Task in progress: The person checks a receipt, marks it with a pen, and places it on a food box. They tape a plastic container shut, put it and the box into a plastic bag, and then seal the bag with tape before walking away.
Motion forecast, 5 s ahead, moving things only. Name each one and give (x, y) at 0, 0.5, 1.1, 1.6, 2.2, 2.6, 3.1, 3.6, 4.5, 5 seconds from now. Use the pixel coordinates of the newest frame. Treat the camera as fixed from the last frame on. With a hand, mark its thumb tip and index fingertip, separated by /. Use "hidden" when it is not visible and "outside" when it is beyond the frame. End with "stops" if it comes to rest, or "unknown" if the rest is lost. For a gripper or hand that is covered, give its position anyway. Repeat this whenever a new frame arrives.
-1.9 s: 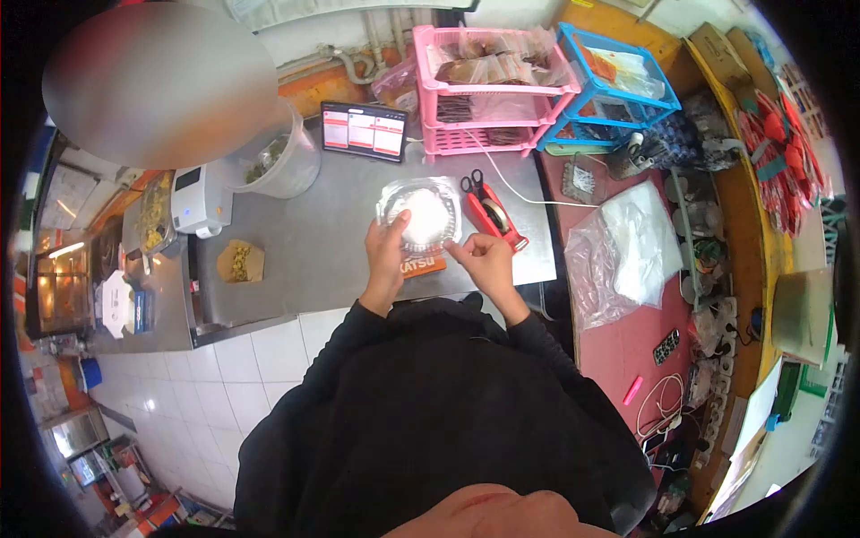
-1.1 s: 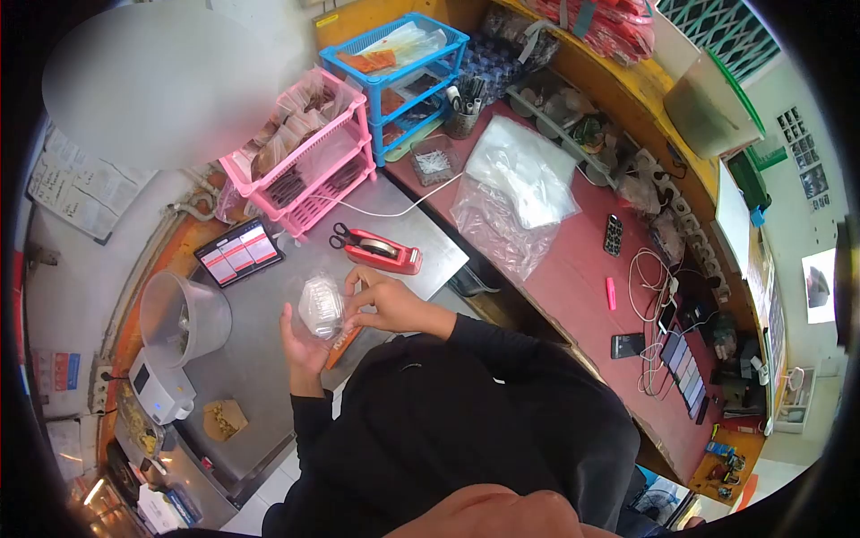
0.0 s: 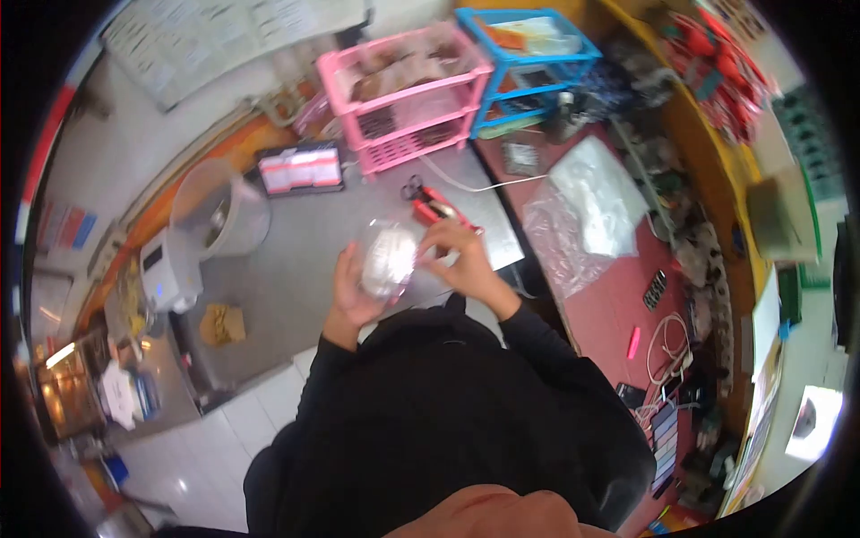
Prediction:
clear plastic container of rice: (390, 260) (383, 250) (363, 281) (362, 274) (358, 274) (361, 278) (362, 277) (358, 279) (372, 273) (368, 273)
white printed receipt: (340, 180) (340, 180) (354, 184) (361, 186) (342, 271) (347, 272) (351, 274) (349, 278) (362, 272) (365, 272)
left hand: (347, 239)/(399, 241) (340, 240)/(387, 239) (346, 271)/(351, 260) (337, 261)/(326, 247) (349, 280)/(344, 265) (364, 287)/(351, 263) (367, 290)/(350, 267) (364, 292)/(335, 259) (351, 282)/(329, 266) (337, 283)/(317, 275)
right hand: (420, 260)/(423, 249) (384, 279)/(395, 210) (387, 225)/(386, 208) (353, 185)/(368, 175) (383, 300)/(373, 294) (459, 214)/(458, 210) (482, 244)/(489, 243) (360, 283)/(366, 278) (393, 261)/(399, 263) (602, 198)/(599, 193)

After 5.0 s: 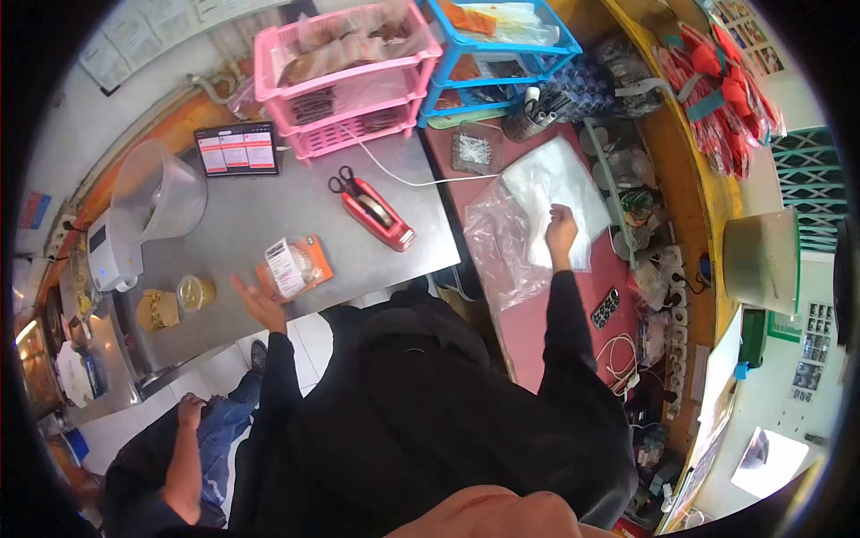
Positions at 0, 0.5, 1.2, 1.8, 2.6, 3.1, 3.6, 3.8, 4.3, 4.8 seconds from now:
clear plastic carrier bag: (554, 195) (553, 198) (599, 198) (696, 280) (439, 239) (354, 290) (307, 336) (293, 340) (276, 354) (263, 378)
left hand: (253, 282)/(236, 271) (286, 331)/(264, 327) (591, 219)/(576, 156) (596, 199)/(573, 156) (421, 236)/(437, 231) (334, 296)/(341, 283) (298, 344)/(300, 337) (283, 349)/(276, 338) (278, 340)/(276, 333) (243, 391)/(235, 392)
right hand: (557, 210)/(554, 203) (552, 206)/(551, 204) (617, 198)/(612, 192) (695, 295)/(693, 279) (582, 190)/(607, 185) (508, 281)/(518, 269) (463, 286)/(472, 288) (462, 277)/(472, 277) (317, 328)/(327, 324) (280, 355)/(281, 351)

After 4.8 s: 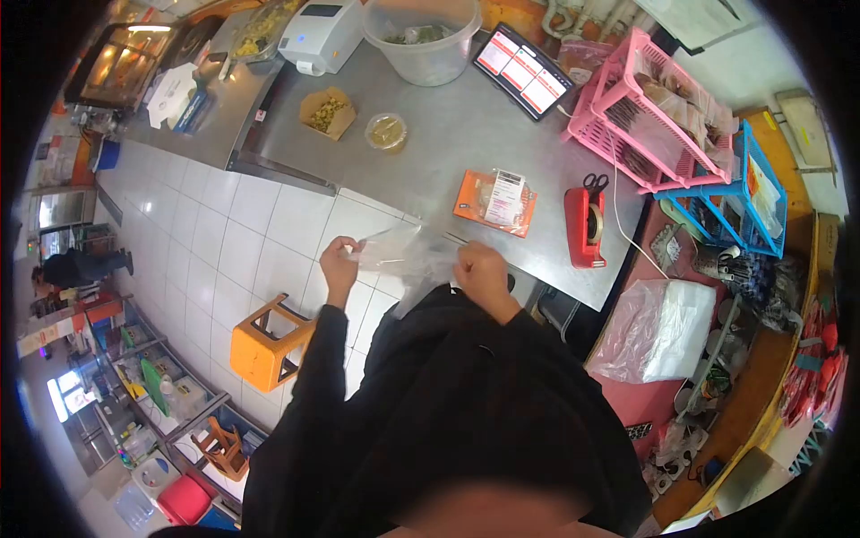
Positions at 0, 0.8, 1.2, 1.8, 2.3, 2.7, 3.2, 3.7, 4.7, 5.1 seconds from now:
clear plastic container of rice: (500, 200) (500, 200) (500, 200) (500, 200) (500, 200) (500, 200) (500, 200) (500, 200) (502, 171) (518, 144)
white printed receipt: (505, 198) (505, 198) (505, 198) (505, 198) (505, 198) (505, 198) (505, 198) (505, 198) (503, 160) (523, 143)
clear plastic carrier bag: (410, 261) (357, 233) (472, 216) (627, 313) (651, 329) (640, 338) (644, 344) (651, 354) (381, 108) (382, 122)
small clear plastic packet: hidden hidden hidden hidden hidden hidden (701, 423) (724, 412) (390, 101) (385, 111)
left hand: (363, 250)/(356, 245) (302, 209)/(302, 214) (397, 191)/(397, 190) (610, 305)/(638, 258) (626, 317)/(653, 291) (622, 331)/(645, 301) (629, 334)/(649, 306) (616, 347)/(653, 312) (388, 174)/(309, 117) (369, 186)/(307, 116)
right hand: (459, 261)/(465, 259) (392, 250)/(400, 221) (557, 200)/(582, 193) (636, 358)/(648, 338) (710, 403)/(712, 400) (698, 413)/(695, 412) (704, 419)/(700, 418) (713, 412)/(713, 405) (492, 186)/(489, 143) (477, 189)/(471, 140)

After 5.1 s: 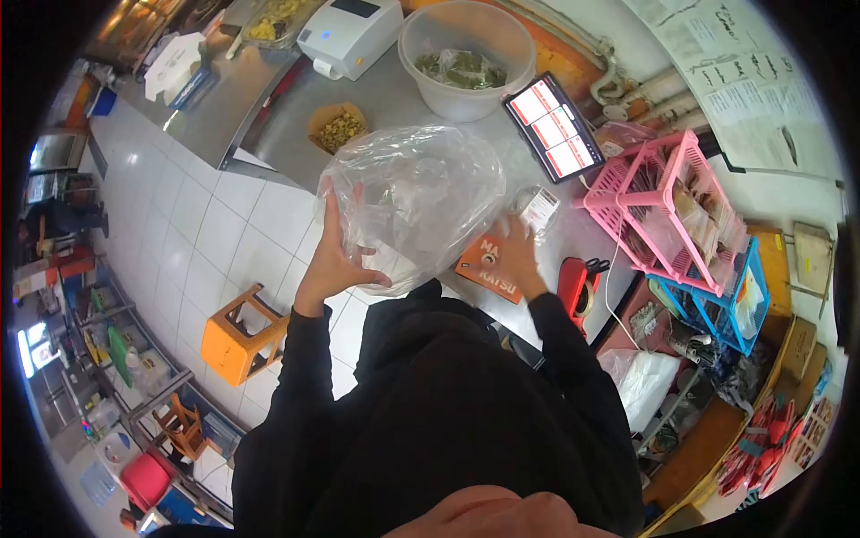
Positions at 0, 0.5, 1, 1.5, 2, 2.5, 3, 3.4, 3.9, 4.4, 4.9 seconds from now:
clear plastic container of rice: (536, 210) (536, 210) (536, 210) (536, 210) (544, 212) (477, 273) (476, 285) (476, 285) (476, 285) (476, 285) (565, 380)
orange food box: (494, 264) (627, 276) (480, 284) (474, 287) (474, 287) (474, 287) (474, 287) (474, 287) (474, 287) (474, 287) (537, 368)
white printed receipt: (540, 208) (540, 208) (540, 208) (540, 208) (542, 210) (481, 272) (476, 284) (476, 284) (476, 284) (518, 310) (581, 351)
clear plastic carrier bag: (414, 204) (489, 269) (479, 276) (475, 273) (472, 274) (478, 277) (481, 277) (492, 320) (481, 296) (497, 289) (567, 404)
left hand: (391, 278)/(327, 174) (448, 308)/(444, 230) (447, 308)/(430, 239) (429, 286)/(433, 250) (429, 293)/(436, 249) (450, 312)/(448, 239) (437, 300)/(438, 242) (463, 332)/(476, 305) (529, 366)/(538, 292) (503, 401)/(547, 357) (560, 306)/(581, 323)
right hand: (485, 258)/(491, 210) (592, 292)/(654, 270) (467, 294)/(473, 252) (536, 224)/(549, 221) (548, 211)/(561, 208) (490, 272)/(509, 245) (546, 274)/(553, 260) (563, 337)/(551, 313) (482, 302)/(495, 283) (484, 274)/(494, 268) (614, 436)/(623, 442)

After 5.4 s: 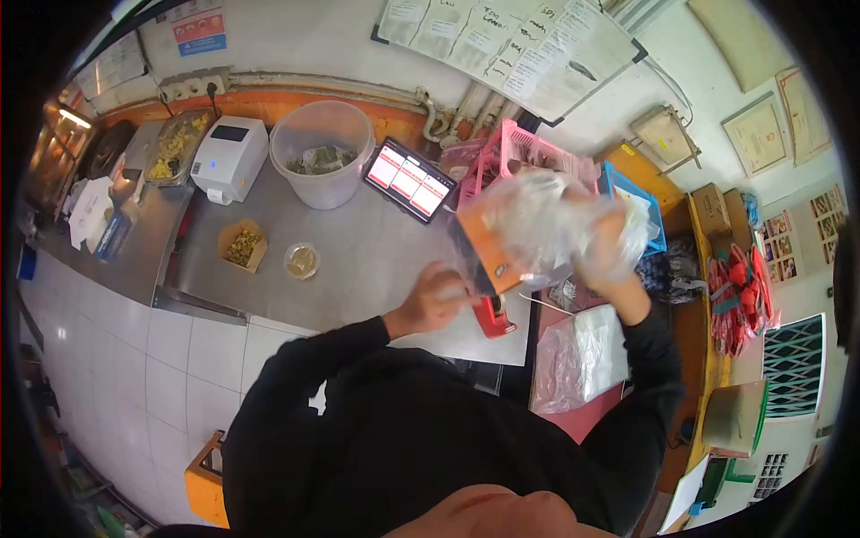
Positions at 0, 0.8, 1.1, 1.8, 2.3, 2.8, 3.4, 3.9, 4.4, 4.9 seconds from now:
clear plastic container of rice: (529, 222) (453, 309) hidden hidden hidden hidden (462, 333) stops
orange food box: (505, 243) (463, 310) (451, 319) (449, 332) (450, 333) (465, 330) (487, 327) stops
clear plastic carrier bag: (540, 231) (447, 292) (449, 304) (453, 314) (454, 317) (475, 329) (465, 318) (450, 315) stops
left hand: (465, 303)/(481, 301) (442, 297)/(441, 300) (448, 309)/(446, 312) (459, 319)/(458, 321) (459, 324)/(458, 320) (462, 325)/(463, 318) (458, 318)/(460, 310) (449, 312)/(441, 309) stops
right hand: (553, 234)/(554, 215) (572, 262)/(572, 259) (559, 272)/(565, 270) (565, 269)/(567, 270) (583, 269)/(584, 264) (481, 304)/(476, 299) (468, 319)/(465, 310) (465, 312)/(464, 309) (465, 314)/(464, 318) (463, 314)/(462, 317)

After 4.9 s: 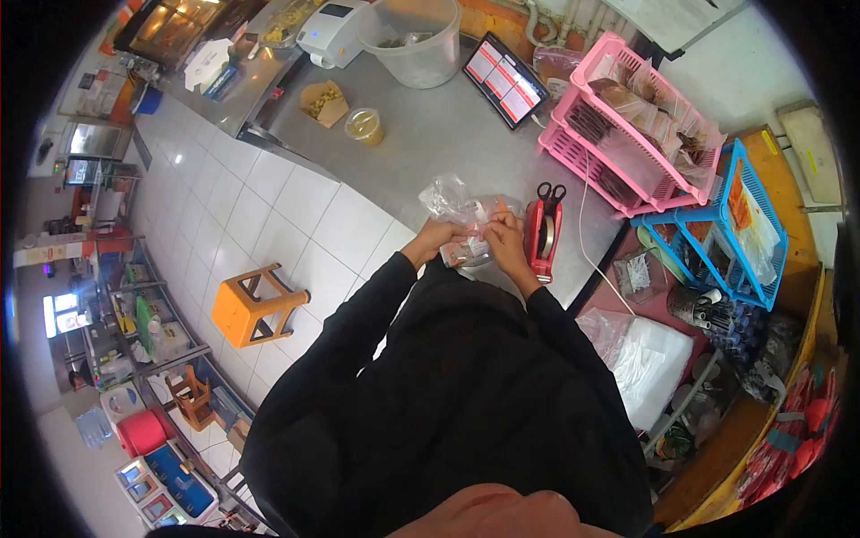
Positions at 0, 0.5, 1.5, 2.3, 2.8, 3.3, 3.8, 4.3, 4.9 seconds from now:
clear plastic container of rice: (470, 247) (470, 247) (460, 232) (412, 159) (385, 99) (480, 165) (473, 197) (470, 195) (426, 331)
orange food box: (476, 241) (476, 241) (454, 239) (419, 166) (396, 110) (472, 176) (465, 205) (463, 201) (426, 314)
white printed receipt: (476, 246) (476, 246) (469, 236) (429, 153) (400, 94) (495, 164) hidden hidden hidden
clear plastic carrier bag: (468, 225) (468, 230) (465, 218) (414, 201) (377, 123) (485, 171) (474, 194) (472, 192) (423, 334)
left hand: (469, 227)/(468, 215) (467, 231)/(469, 217) (388, 198)/(425, 194) (367, 92)/(458, 97) (375, 50)/(450, 62) (463, 97)/(467, 92) (472, 91)/(463, 71) (475, 89)/(460, 68) (473, 208)/(469, 182)
right hand: (483, 228)/(484, 231) (482, 219)/(485, 213) (485, 217)/(481, 206) (423, 223)/(413, 211) (373, 141)/(363, 128) (485, 187)/(492, 184) (474, 210)/(483, 204) (467, 213)/(476, 207) (430, 368)/(443, 365)

